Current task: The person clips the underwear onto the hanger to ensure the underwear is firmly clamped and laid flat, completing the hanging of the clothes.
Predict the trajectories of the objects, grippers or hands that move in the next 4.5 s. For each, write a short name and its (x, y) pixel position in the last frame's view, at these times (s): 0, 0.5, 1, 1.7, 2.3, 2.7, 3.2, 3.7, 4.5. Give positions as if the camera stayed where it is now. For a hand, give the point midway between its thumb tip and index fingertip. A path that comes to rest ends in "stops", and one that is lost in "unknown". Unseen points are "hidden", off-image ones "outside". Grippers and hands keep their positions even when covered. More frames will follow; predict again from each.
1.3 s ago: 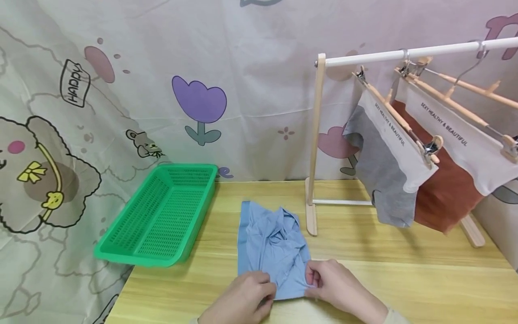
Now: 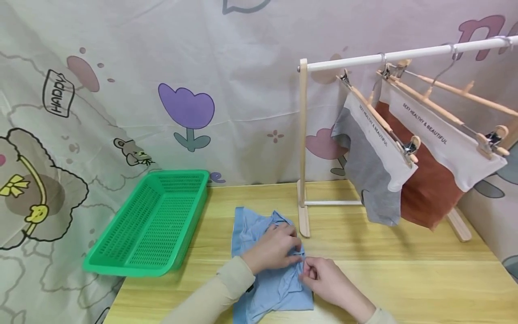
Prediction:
light blue underwear: (272, 274) (273, 268) (274, 277) (274, 270) (274, 268) (274, 267) (273, 268) (270, 266) (266, 265)
left hand: (294, 258) (280, 241) (299, 252) (285, 238) (277, 231) (280, 229) (260, 220) (248, 219) (239, 217)
right hand: (298, 283) (303, 291) (303, 295) (305, 294) (293, 249) (301, 264) (304, 278) (307, 292) (276, 248)

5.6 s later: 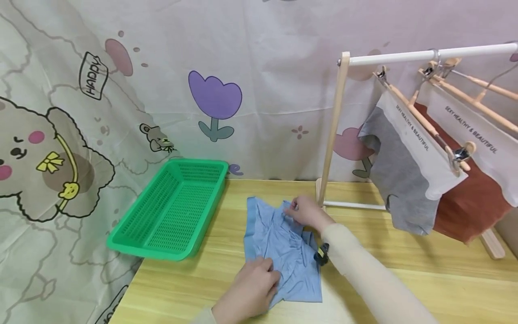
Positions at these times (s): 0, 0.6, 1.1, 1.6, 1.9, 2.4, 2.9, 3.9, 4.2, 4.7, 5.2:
light blue underwear: (282, 249) (281, 254) (281, 261) (280, 268) (280, 262) (281, 256) (280, 257) (279, 248) (284, 251) (286, 257) (287, 256)
left hand: (275, 294) (300, 311) outside (266, 211) (260, 211) (247, 205) (244, 234) (263, 216) (267, 215) (284, 217) (283, 207)
right hand: (286, 216) (312, 268) (287, 217) (297, 212) (302, 207) (298, 216) (287, 236) (301, 282) (322, 296) (317, 276) (313, 272)

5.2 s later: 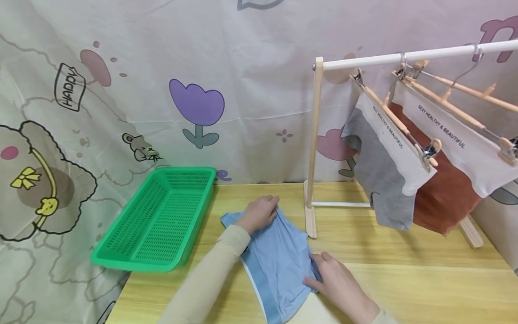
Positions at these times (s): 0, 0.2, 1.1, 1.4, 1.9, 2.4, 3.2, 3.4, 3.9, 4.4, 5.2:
light blue underwear: (277, 258) (277, 257) (277, 256) (279, 254) (275, 258) (269, 259) (251, 262) (251, 262) (251, 249) (278, 189) (272, 243)
left hand: (271, 210) (264, 206) (265, 259) (256, 259) (266, 298) (236, 315) (201, 292) (199, 300) (202, 273) (230, 172) (253, 220)
right hand: (303, 273) (305, 275) (309, 254) (319, 264) (308, 275) (300, 283) (251, 213) (248, 208) (254, 188) (302, 207) (306, 277)

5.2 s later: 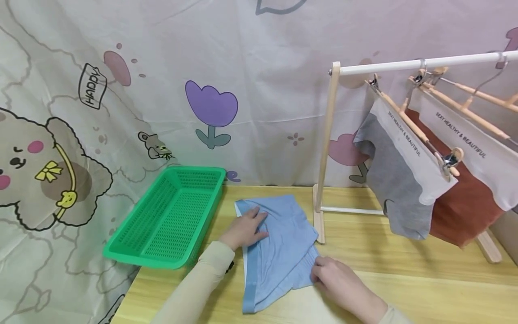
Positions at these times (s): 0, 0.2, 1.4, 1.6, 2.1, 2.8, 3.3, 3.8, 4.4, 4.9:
light blue underwear: (278, 248) (279, 249) (279, 261) (278, 261) (275, 253) (277, 253) (272, 256) (274, 251) (285, 269) (285, 269)
left hand: (260, 223) (256, 223) (246, 241) (243, 234) (230, 214) (236, 202) (252, 214) (261, 218) (298, 219) (346, 243)
right hand: (311, 285) (315, 287) (312, 291) (307, 296) (310, 302) (244, 319) (276, 271) (286, 270) (458, 205) outside

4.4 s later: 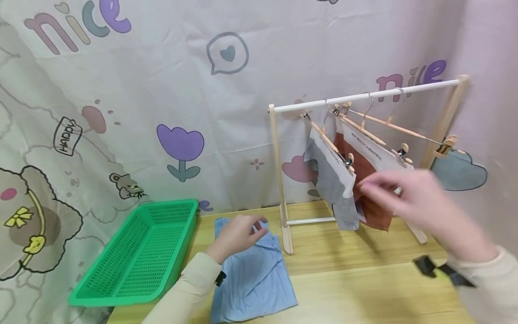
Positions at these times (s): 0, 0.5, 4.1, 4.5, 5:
wooden clip hanger: (388, 124) (388, 124) (258, 206) (228, 230) (228, 237)
left hand: (262, 230) (298, 238) (246, 197) (219, 217) (215, 240)
right hand: (359, 191) (449, 122) unknown

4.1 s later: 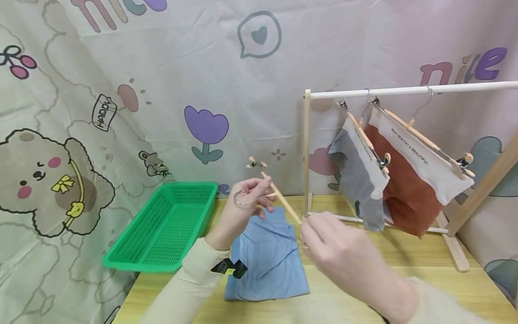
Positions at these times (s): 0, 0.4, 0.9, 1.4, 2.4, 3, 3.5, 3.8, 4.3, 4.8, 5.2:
light blue underwear: (267, 257) (267, 257) (267, 257) (267, 257) (257, 237) (259, 234) stops
wooden clip hanger: (278, 195) (247, 215) (246, 222) (234, 237) (221, 243) stops
left hand: (269, 185) (240, 202) (234, 224) (231, 246) (214, 258) (204, 284) (212, 285) (212, 288) (215, 287) (216, 286) (218, 284)

